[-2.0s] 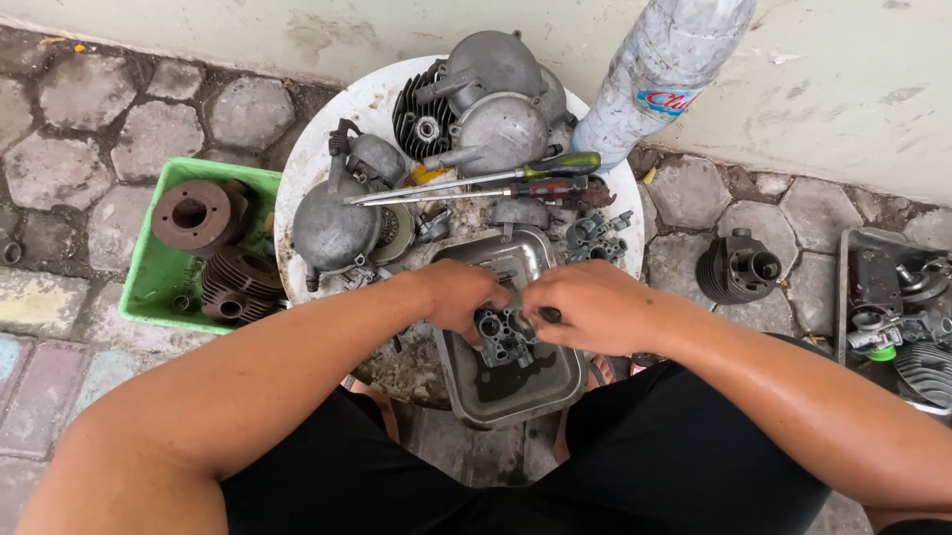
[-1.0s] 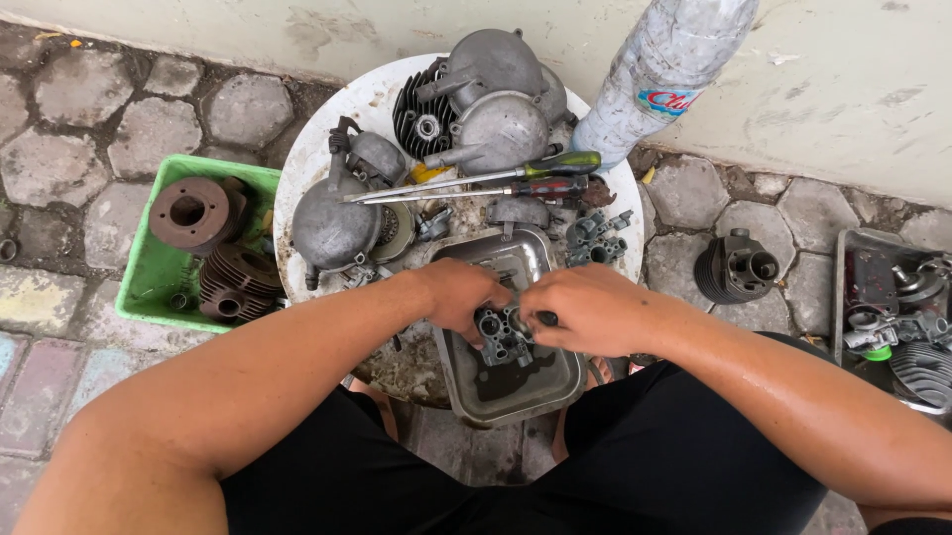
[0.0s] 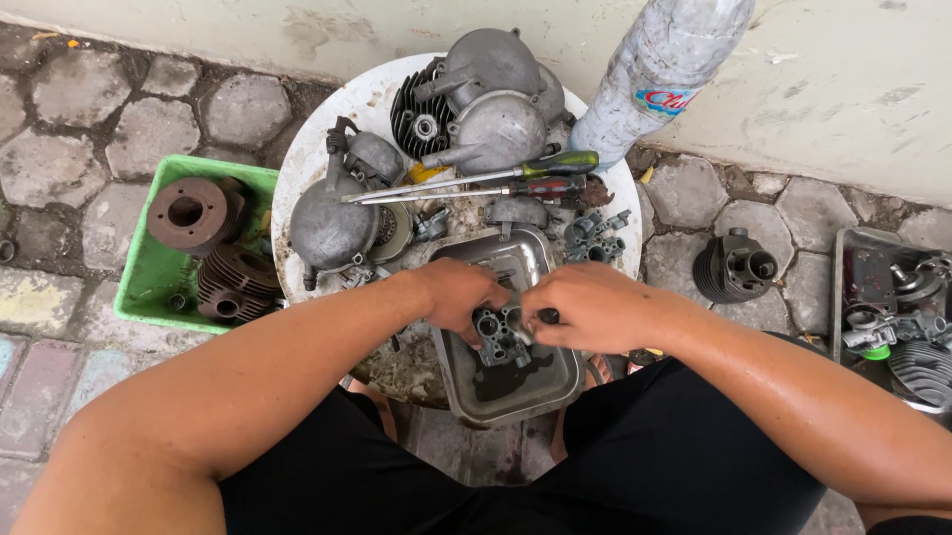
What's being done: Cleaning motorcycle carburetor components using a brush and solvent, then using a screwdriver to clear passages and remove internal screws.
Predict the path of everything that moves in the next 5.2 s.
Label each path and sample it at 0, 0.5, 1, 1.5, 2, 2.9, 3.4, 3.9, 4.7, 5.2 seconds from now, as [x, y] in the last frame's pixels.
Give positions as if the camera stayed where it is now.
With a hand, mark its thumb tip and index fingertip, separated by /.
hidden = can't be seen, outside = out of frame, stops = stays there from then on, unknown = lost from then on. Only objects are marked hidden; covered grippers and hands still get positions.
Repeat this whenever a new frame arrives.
grey metal carburetor body: [500, 334] [506, 337] [506, 338] [507, 341] [503, 336] [503, 336] [504, 336] [515, 339] [517, 312] [512, 313]
paintbrush with black-tipped wooden handle: [535, 318] [532, 302] [529, 301] [530, 310] [556, 301] [538, 312] [541, 312] [551, 305] [563, 272] [568, 271]
left hand: [479, 351]/[491, 314] [482, 352]/[504, 312] [482, 352]/[501, 316] [485, 353]/[506, 311] [483, 350]/[496, 312] [480, 351]/[492, 316] [483, 357]/[496, 314] [518, 354]/[513, 304] [520, 303]/[498, 276] [505, 289]/[499, 284]
right hand: [537, 329]/[541, 334] [536, 300]/[527, 310] [539, 298]/[526, 309] [537, 308]/[532, 317] [559, 293]/[561, 308] [537, 320]/[532, 320] [536, 318]/[539, 324] [553, 317]/[539, 314] [564, 265]/[559, 270] [567, 267]/[565, 280]

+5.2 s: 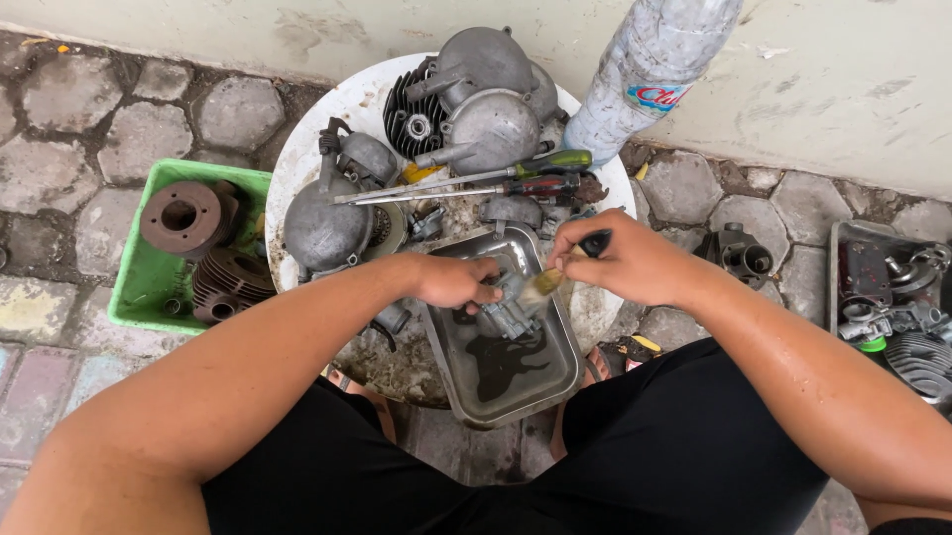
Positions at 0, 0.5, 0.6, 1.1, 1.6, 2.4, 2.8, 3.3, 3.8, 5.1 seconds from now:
paintbrush with black-tipped wooden handle: [562, 266] [561, 251] [555, 257] [573, 245] [562, 277] [564, 280] [551, 277] [550, 262] [540, 269] [532, 279]
left hand: [500, 285]/[494, 280] [505, 293]/[496, 289] [505, 288]/[496, 286] [502, 287]/[494, 284] [486, 327]/[537, 276] [519, 304]/[491, 267] [460, 319]/[505, 264] [461, 309]/[492, 264] [458, 306]/[487, 256] [472, 338]/[495, 255]
right hand: [561, 262]/[559, 275] [564, 245]/[557, 253] [563, 250]/[554, 263] [567, 252]/[570, 263] [567, 273]/[556, 279] [563, 271]/[561, 288] [549, 273]/[536, 280] [543, 260]/[545, 258] [530, 273]/[533, 275] [529, 282]/[527, 281]

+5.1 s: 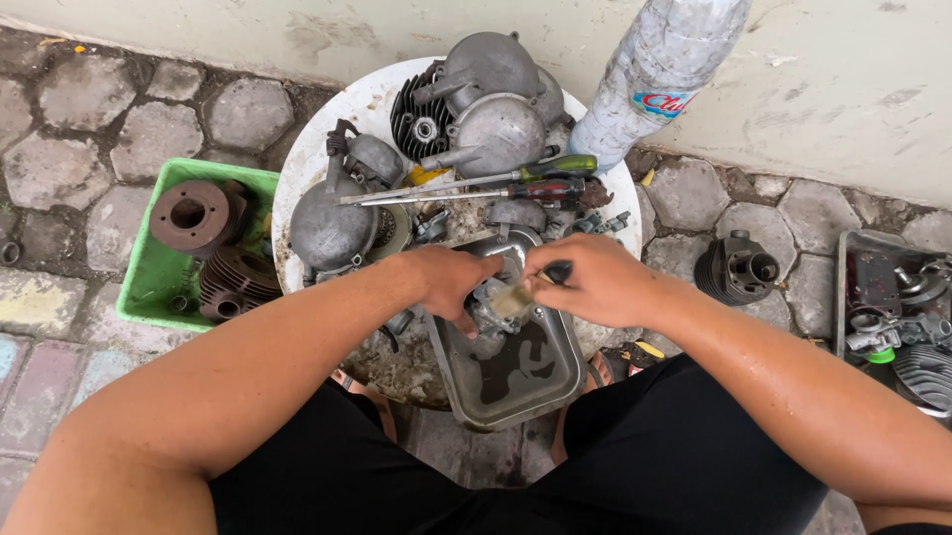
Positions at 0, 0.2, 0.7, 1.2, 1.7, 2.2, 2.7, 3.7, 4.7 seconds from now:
paintbrush with black-tipped wooden handle: [534, 284] [527, 287] [521, 309] [525, 315] [517, 320] [540, 279] [540, 271] [531, 275] [573, 255]
left hand: [473, 341]/[498, 260] [474, 341]/[497, 259] [477, 340]/[499, 261] [477, 341]/[500, 259] [473, 338]/[500, 260] [472, 340]/[501, 254] [475, 341]/[501, 259] [476, 338]/[502, 256] [488, 344]/[526, 287]
right hand: [530, 287]/[529, 286] [525, 290]/[517, 303] [521, 309]/[512, 314] [520, 318]/[513, 321] [513, 324]/[512, 333] [543, 271]/[532, 284] [541, 267]/[531, 281] [533, 275]/[527, 286] [572, 242]/[564, 259]

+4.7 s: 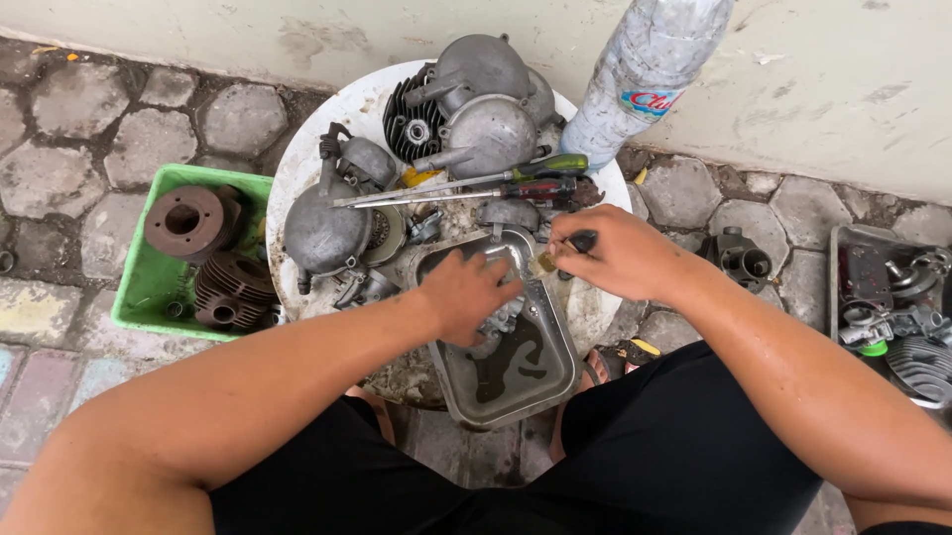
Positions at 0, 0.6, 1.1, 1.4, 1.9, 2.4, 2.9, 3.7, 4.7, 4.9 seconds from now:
grey metal carburetor body: [501, 314] [509, 315] [502, 332] [500, 332] [494, 249] [460, 236] [434, 207] [379, 214] [393, 218] [406, 226]
paintbrush with black-tipped wooden handle: [561, 253] [578, 252] [545, 280] [541, 283] [577, 206] [584, 200] [574, 194] [517, 171] [523, 187] [530, 191]
left hand: [480, 343]/[517, 286] [500, 350]/[511, 289] [492, 365]/[510, 297] [494, 365]/[512, 293] [519, 233]/[485, 190] [481, 197]/[476, 189] [443, 165]/[456, 178] [375, 172]/[396, 170] [404, 178]/[421, 187] [412, 183]/[434, 190]
right hand: [559, 239]/[552, 257] [581, 239]/[573, 252] [545, 274]/[537, 287] [549, 280]/[539, 294] [600, 201]/[574, 192] [608, 191]/[582, 186] [586, 173]/[566, 188] [538, 156]/[515, 161] [547, 172]/[519, 176] [553, 181]/[525, 180]

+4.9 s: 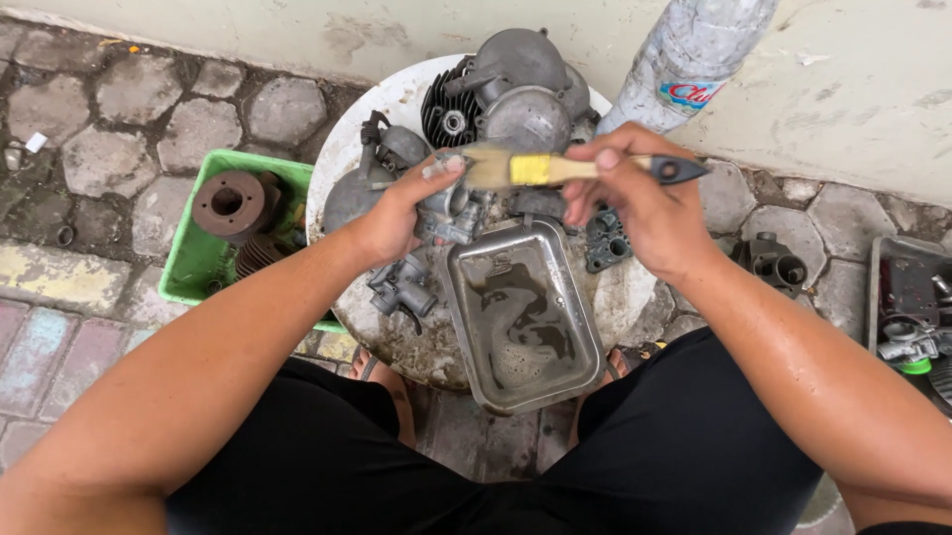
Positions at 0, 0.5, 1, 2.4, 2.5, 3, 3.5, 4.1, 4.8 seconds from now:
grey metal carburetor body: [449, 202] [496, 214] [510, 231] [507, 265] [506, 262] [505, 257] [505, 271] [533, 319] [537, 309]
paintbrush with black-tipped wooden handle: [574, 169] [597, 199] [646, 177] [593, 223] [609, 220] [626, 188] [634, 196] [623, 209] [623, 214]
left hand: [459, 160]/[477, 169] [488, 142]/[514, 197] [540, 260]/[525, 217] [504, 296]/[515, 229] [502, 293]/[516, 226] [504, 289]/[501, 224] [504, 294]/[505, 253] [521, 323]/[538, 312] [524, 336]/[536, 282]
right hand: [598, 158]/[569, 159] [624, 198]/[588, 195] [669, 164]/[638, 167] [600, 213]/[584, 226] [613, 210]/[603, 218] [642, 174]/[618, 179] [638, 185]/[624, 193] [619, 202]/[619, 212] [616, 200]/[616, 217]

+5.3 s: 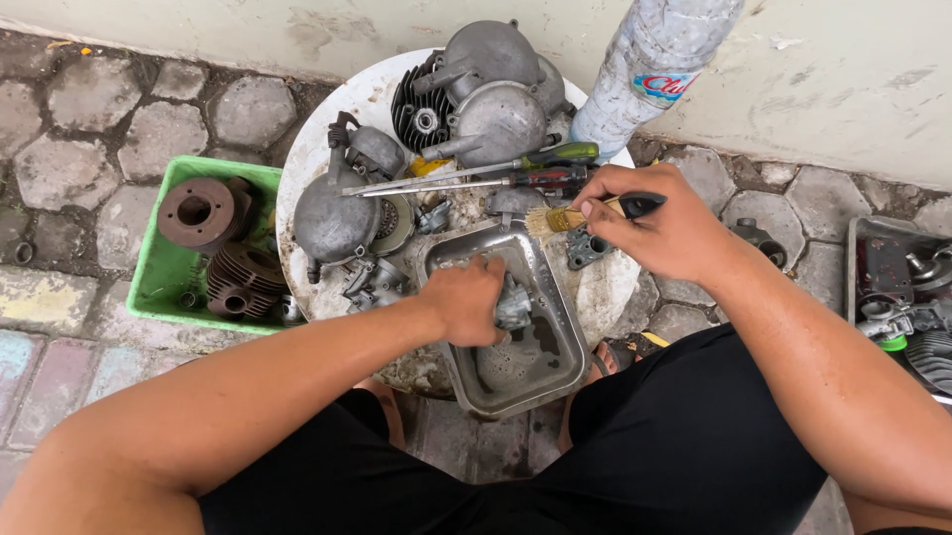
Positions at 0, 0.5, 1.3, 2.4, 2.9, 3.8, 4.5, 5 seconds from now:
grey metal carburetor body: [509, 305] [518, 302] [509, 289] stops
paintbrush with black-tipped wooden handle: [589, 213] [593, 226] [541, 263] [554, 246] [565, 232] [562, 244] [549, 250] [552, 239]
left hand: [505, 346]/[497, 288] [513, 343]/[508, 290] [504, 320]/[508, 253] stops
right hand: [583, 201]/[580, 214] [593, 218]/[587, 224] [549, 261]/[534, 275] [551, 241]/[548, 242] [564, 233]/[558, 235] [559, 249]/[558, 253] [555, 246]/[540, 253] [554, 239]/[543, 250]

